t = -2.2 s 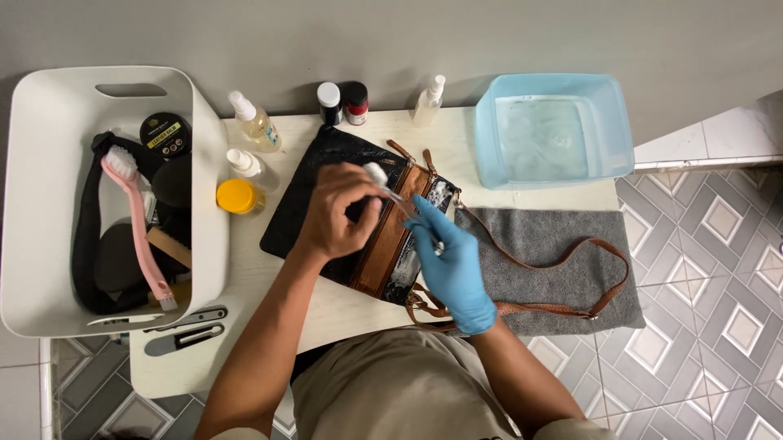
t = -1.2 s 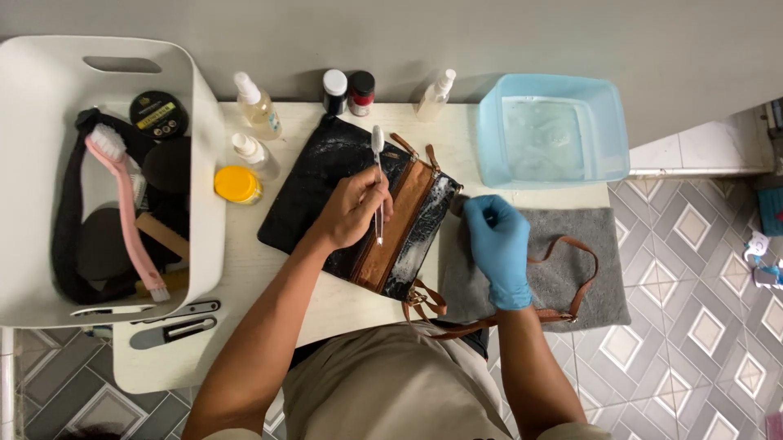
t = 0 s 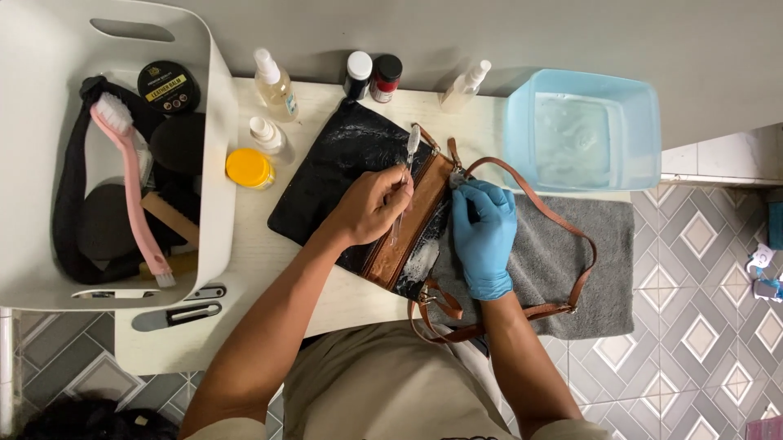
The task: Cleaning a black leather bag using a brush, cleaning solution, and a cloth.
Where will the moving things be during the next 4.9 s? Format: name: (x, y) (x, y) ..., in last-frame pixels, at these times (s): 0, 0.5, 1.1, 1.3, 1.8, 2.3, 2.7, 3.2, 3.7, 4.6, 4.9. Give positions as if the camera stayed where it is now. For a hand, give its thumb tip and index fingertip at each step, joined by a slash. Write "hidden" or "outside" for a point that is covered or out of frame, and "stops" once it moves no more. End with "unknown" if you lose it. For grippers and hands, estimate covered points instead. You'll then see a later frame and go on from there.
right hand: (455, 193)/(457, 193) (454, 217)/(443, 207) (437, 279)/(418, 285) (473, 228)/(456, 220) (432, 243)/(429, 234) (415, 258)/(401, 247) (443, 290)/(429, 290) (479, 236)/(469, 234) (434, 305)/(406, 302) (653, 254)/(658, 254) (559, 263)/(564, 248)

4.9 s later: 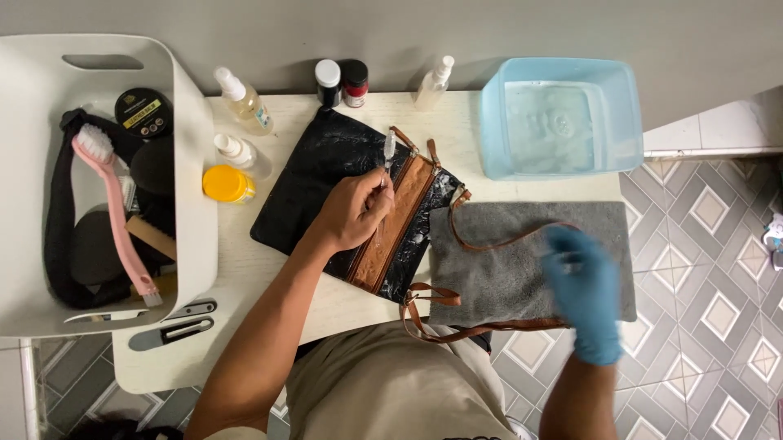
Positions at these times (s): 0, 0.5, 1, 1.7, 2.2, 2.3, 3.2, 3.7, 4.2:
right hand: (546, 250)/(550, 234) (451, 250)/(445, 235) (431, 203)/(435, 189) (438, 185)/(439, 180) (422, 235)/(417, 230) (422, 260)/(412, 255) (490, 228)/(489, 222) (463, 232)/(472, 209) (501, 197)/(503, 185)

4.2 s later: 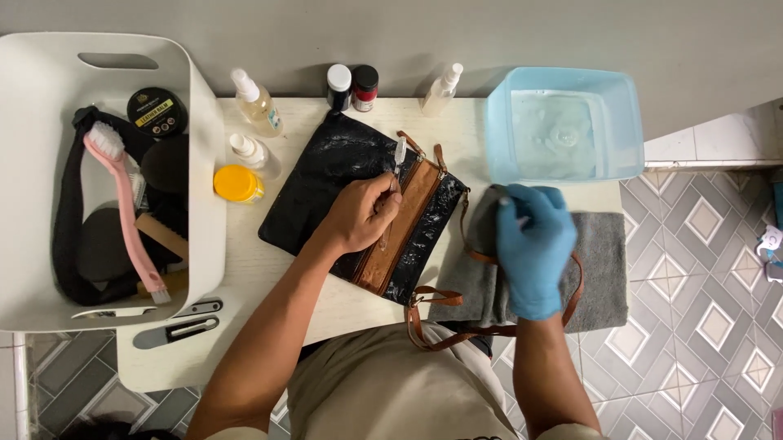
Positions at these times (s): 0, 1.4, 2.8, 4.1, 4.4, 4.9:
clear toothbrush: (391, 192) (391, 187) (389, 188) (546, 206) stops
left hand: (396, 199)/(391, 210) (399, 196)/(391, 210) (400, 197)/(392, 210) (405, 246)/(404, 231) (402, 257)/(409, 249) (398, 284)/(408, 259)
right hand: (506, 202)/(507, 191) (518, 232)/(517, 219) (644, 223)/(651, 205) (491, 216)/(478, 214) (499, 219)/(486, 216) (494, 222)/(481, 220)

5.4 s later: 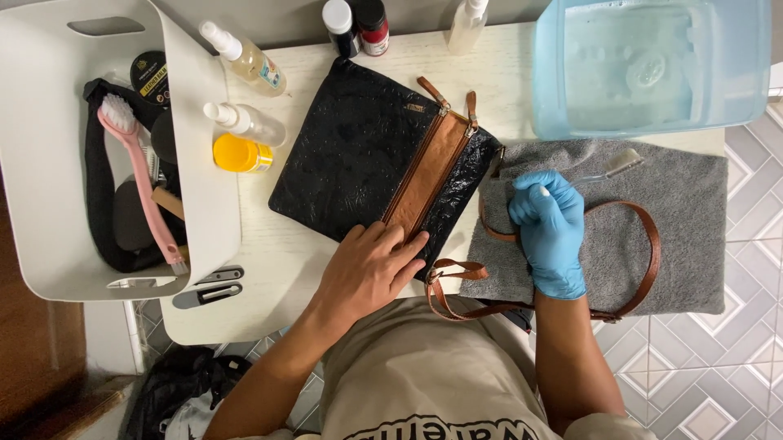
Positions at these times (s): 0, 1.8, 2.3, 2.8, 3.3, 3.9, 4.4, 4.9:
clear toothbrush: (597, 175) (535, 166) (686, 59) (618, 84) (429, 254) (421, 281) (458, 236) (460, 230)
left hand: (422, 262)/(426, 239) outside (428, 154)/(405, 161) (418, 152)/(412, 163) (390, 265)/(414, 173) stops
right hand: (533, 187)/(517, 184) (524, 186)/(523, 151) (695, 78)/(673, 58) (654, 100)/(645, 72) (478, 254)/(456, 241) (464, 270)/(443, 255) (489, 256)/(474, 237) (492, 248)/(472, 230)

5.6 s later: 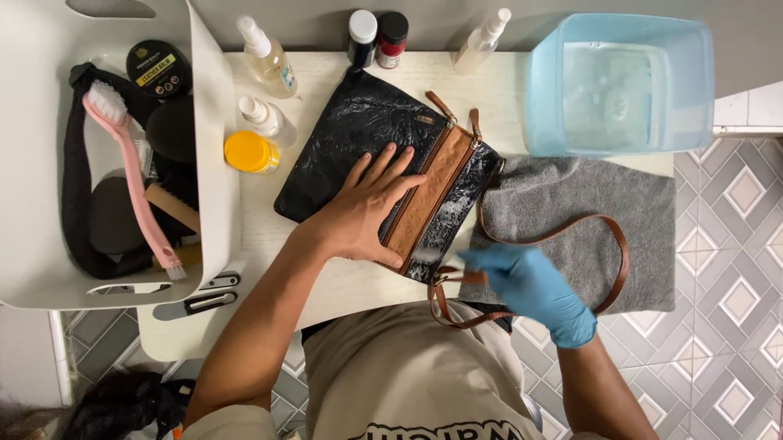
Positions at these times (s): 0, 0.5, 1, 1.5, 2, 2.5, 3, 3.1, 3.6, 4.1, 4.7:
clear toothbrush: (465, 260) (467, 252) (478, 247) (483, 243) (517, 205) (513, 188) (513, 187) (502, 195) (489, 226) (502, 214) (482, 246)
right hand: (483, 269)/(462, 256) (484, 271)/(458, 252) (502, 264)/(480, 249) (490, 242)/(482, 231) (510, 215)/(503, 208) (518, 204)/(508, 195) (511, 211)/(504, 176) (507, 213)/(496, 179) (498, 225)/(489, 215) (509, 226)/(504, 223) (496, 242)/(487, 238)

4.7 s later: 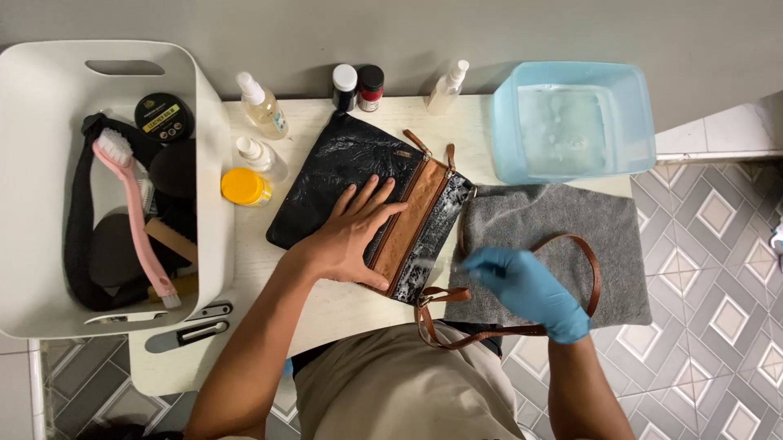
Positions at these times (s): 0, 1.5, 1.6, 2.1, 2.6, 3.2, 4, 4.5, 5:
clear toothbrush: (462, 266) (481, 220) (482, 220) (445, 287) (440, 287) (448, 270) (445, 262) stops
right hand: (475, 263)/(466, 259) (498, 235)/(488, 222) (496, 235)/(486, 219) (467, 278)/(438, 269) (452, 273)/(436, 272) (465, 273)/(447, 272) (458, 271)/(437, 270) (454, 263)/(439, 261) (457, 270)/(439, 268)

